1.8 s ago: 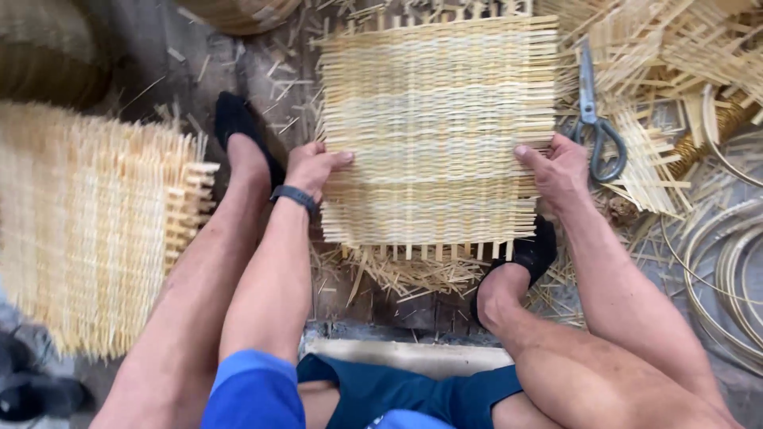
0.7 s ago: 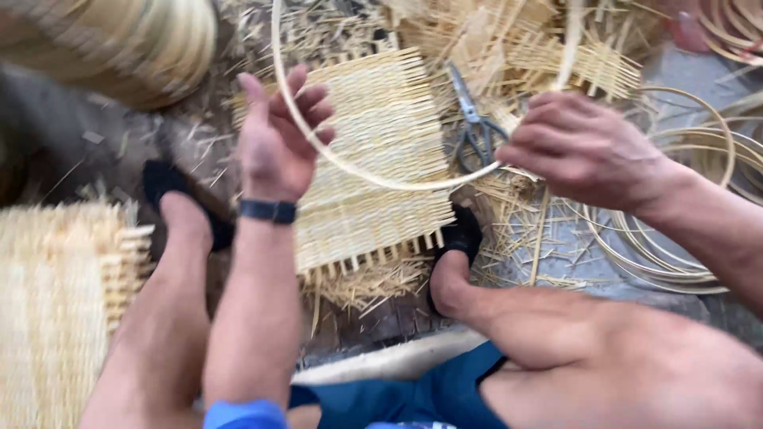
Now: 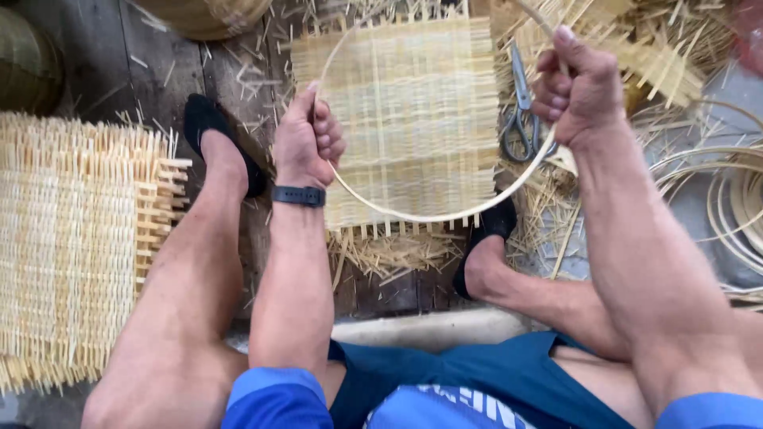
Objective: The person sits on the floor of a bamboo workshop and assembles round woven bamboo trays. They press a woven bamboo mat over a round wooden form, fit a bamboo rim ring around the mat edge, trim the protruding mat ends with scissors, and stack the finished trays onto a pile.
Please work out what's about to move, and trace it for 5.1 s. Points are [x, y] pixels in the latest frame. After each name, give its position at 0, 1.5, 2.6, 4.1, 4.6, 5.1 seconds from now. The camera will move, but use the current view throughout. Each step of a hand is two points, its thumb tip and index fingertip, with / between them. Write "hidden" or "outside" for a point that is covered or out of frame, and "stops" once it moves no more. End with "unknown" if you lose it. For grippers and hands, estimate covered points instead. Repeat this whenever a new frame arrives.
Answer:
woven bamboo mat: [399, 119] [389, 136] [395, 133] [395, 142] [400, 140] [390, 148]
bamboo rim ring: [435, 95] [389, 131] [397, 132] [396, 145] [400, 144] [391, 152]
left hand: [302, 78]/[314, 108] [319, 151]/[309, 145] [322, 153]/[313, 148] [379, 59]/[363, 83] [383, 57]/[372, 78] [369, 60]/[362, 83]
right hand: [565, 24]/[544, 62] [461, 119]/[468, 113] [469, 124]/[475, 116] [412, 69]/[413, 73] [426, 67]/[431, 93] [400, 39]/[398, 43]

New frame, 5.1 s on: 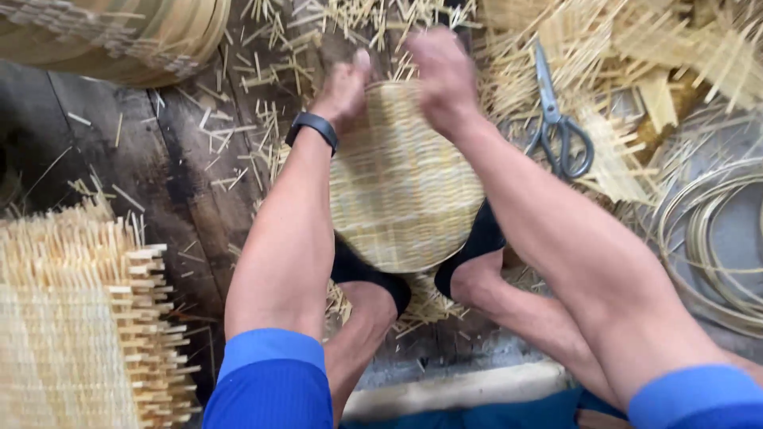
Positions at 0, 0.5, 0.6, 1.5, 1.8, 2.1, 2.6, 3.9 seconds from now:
woven bamboo mat: [402, 176] [400, 180] [403, 183] [406, 137] [402, 153] [416, 154] [426, 157] [405, 164]
bamboo rim ring: [402, 178] [400, 181] [403, 184] [406, 141] [403, 157] [416, 161] [427, 161] [406, 166]
round dark wooden form: hidden hidden hidden hidden hidden [415, 137] [424, 157] [405, 162]
large metal scissors: [552, 117] [552, 117] [552, 117] [552, 117] [552, 117] [552, 117] [552, 117] [555, 184]
left hand: [369, 58]/[361, 82] [302, 133]/[310, 147] [305, 134]/[317, 151] [315, 165]/[298, 163] [282, 150]/[298, 147] [215, 143]/[246, 111] [445, 207]/[426, 102] [457, 199]/[403, 118]
right hand: [413, 47]/[408, 46] [300, 129]/[338, 117] [301, 130]/[341, 120] [545, 205]/[543, 187] [490, 138]/[502, 142] [593, 87]/[569, 105] [555, 129]/[561, 122] [535, 201]/[559, 201]

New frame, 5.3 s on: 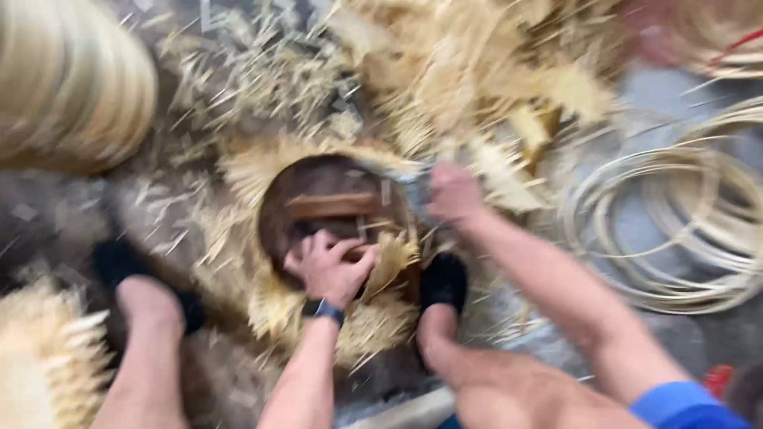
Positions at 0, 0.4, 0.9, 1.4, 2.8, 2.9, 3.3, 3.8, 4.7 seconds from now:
woven bamboo mat: [334, 226] [331, 223] [326, 235] [326, 241] [317, 238] [316, 235] [327, 245] [325, 247] [320, 241]
bamboo rim ring: [336, 226] [331, 225] [327, 236] [328, 243] [318, 240] [318, 236] [329, 247] [326, 249] [321, 243]
round dark wooden form: [333, 222] [331, 222] [326, 235] [326, 242] [317, 239] [318, 235] [329, 246] [324, 247] [319, 244]
large metal scissors: [417, 185] [402, 171] [384, 173] [394, 178] [388, 171] [405, 159] [376, 174] [384, 169] [379, 166]
left hand: [377, 253]/[360, 248] [367, 253]/[350, 255] [370, 223]/[291, 215] [378, 253]/[306, 212] [346, 287]/[341, 219] [337, 277]/[341, 222] [343, 280]/[351, 232] [334, 286]/[357, 249] [362, 217]/[287, 222]
right hand: [434, 202]/[439, 187] [417, 179]/[433, 169] [413, 182]/[416, 169] [420, 178]/[430, 170] [421, 170]/[423, 169] [438, 169]/[443, 166] [407, 178]/[405, 163] [421, 171]/[418, 162] [410, 180]/[418, 175]

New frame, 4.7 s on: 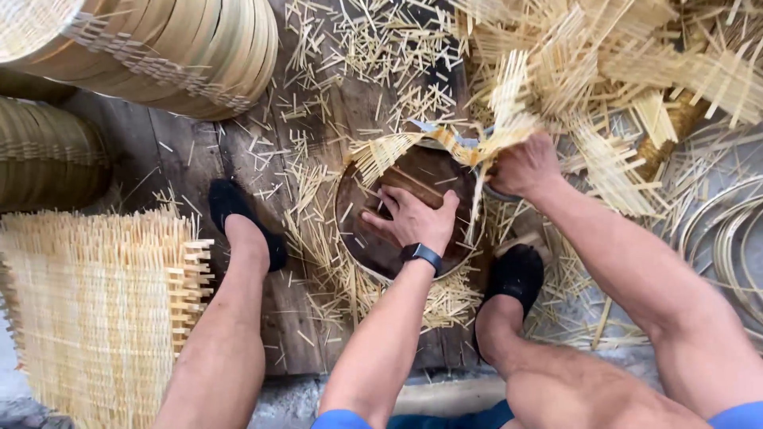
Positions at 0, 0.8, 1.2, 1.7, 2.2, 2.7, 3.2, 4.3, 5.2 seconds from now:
large metal scissors: [477, 149] [480, 146] [498, 165] [487, 159] [603, 104] [556, 210] hidden [571, 179] [571, 179]
straw hand broom with gold handle: [670, 133] [670, 133] [670, 133] [670, 133] [670, 133] [670, 133] [670, 133] [670, 133] outside
woven bamboo offcut: hidden hidden [498, 142] [484, 133] [584, 109] [539, 204] [568, 174] [587, 177] [587, 177]
left hand: [452, 193]/[381, 185] [450, 224]/[394, 173] [437, 240]/[405, 177] [422, 248]/[417, 183] [414, 250]/[424, 193] [415, 257]/[421, 201] [417, 251]/[421, 197] [420, 248]/[424, 200] [425, 244]/[427, 198]
right hand: [507, 168]/[518, 164] [501, 167]/[528, 144] [507, 178]/[526, 145] [498, 159]/[520, 139] [603, 114]/[600, 97] [580, 211]/[585, 205] [572, 200]/[576, 189] outside outside

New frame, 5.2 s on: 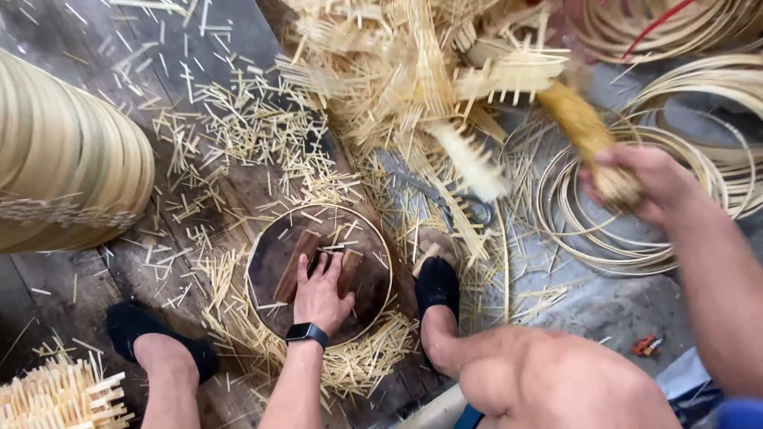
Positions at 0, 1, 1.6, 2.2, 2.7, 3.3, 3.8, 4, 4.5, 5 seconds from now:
bamboo rim ring: [320, 276] [320, 276] [320, 276] [331, 265] [331, 277] [321, 268] [317, 264] [321, 248] [312, 230] [278, 254]
round dark wooden form: [320, 276] [320, 276] [320, 276] [331, 267] [331, 277] [320, 270] [315, 267] [318, 252] [310, 234] [279, 256]
straw hand broom with gold handle: [563, 105] [447, 10] [460, 21] [518, 67] stops
heap of woven bamboo scraps: [411, 66] outside outside hidden hidden hidden hidden hidden hidden hidden
left hand: [351, 293]/[337, 250] [350, 298]/[334, 253] [357, 288]/[337, 245] [312, 206]/[302, 197] [333, 206]/[316, 205] [258, 247]/[245, 247] [267, 302]/[261, 302] [280, 293]/[275, 295] [334, 293]/[331, 296] [262, 298]/[253, 288]
right hand: [603, 156]/[587, 163] [453, 39]/[447, 44] [522, 136]/[510, 131] [385, 235]/[388, 227] [385, 239]/[394, 240] [391, 252]/[399, 250] [390, 249]/[398, 241] [396, 218]/[402, 217] [386, 217]/[395, 215] [325, 263]/[311, 230]

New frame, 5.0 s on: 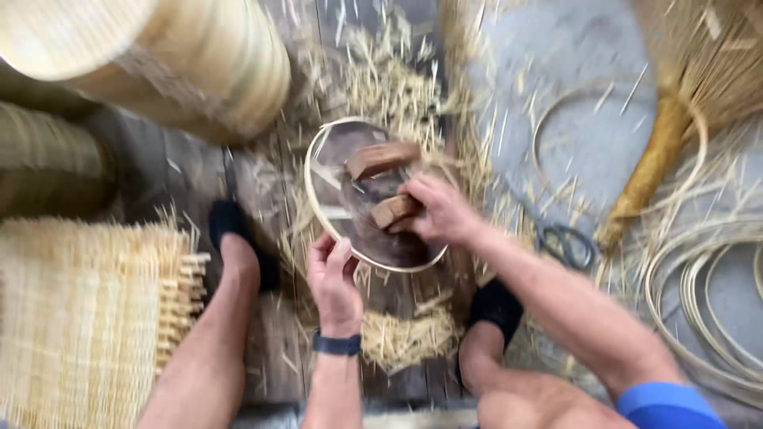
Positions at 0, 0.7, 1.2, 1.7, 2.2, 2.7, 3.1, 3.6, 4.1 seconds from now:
woven bamboo mat: hidden [423, 162] [345, 208] [355, 227] [381, 239] [391, 207] [247, 12] outside outside
bamboo rim ring: [377, 195] [419, 169] [345, 208] [356, 227] [381, 240] [391, 207] [244, 13] outside outside
round dark wooden form: [379, 195] [415, 209] [471, 299] [433, 251] [394, 246] stops
left hand: [343, 230]/[336, 221] [376, 195]/[370, 174] [283, 190]/[288, 172] [261, 190]/[272, 215] [468, 264]/[445, 231] [408, 296]/[408, 264] [250, 138]/[264, 126] [30, 45]/[55, 44] [50, 82]/[57, 94]
right hand: [401, 228]/[402, 194] [391, 217]/[392, 195] [496, 280]/[476, 259] [451, 285]/[439, 272] [469, 279]/[470, 271] [466, 272]/[466, 265] [475, 277]/[476, 270] [481, 286]/[482, 278] [484, 276]/[485, 267]

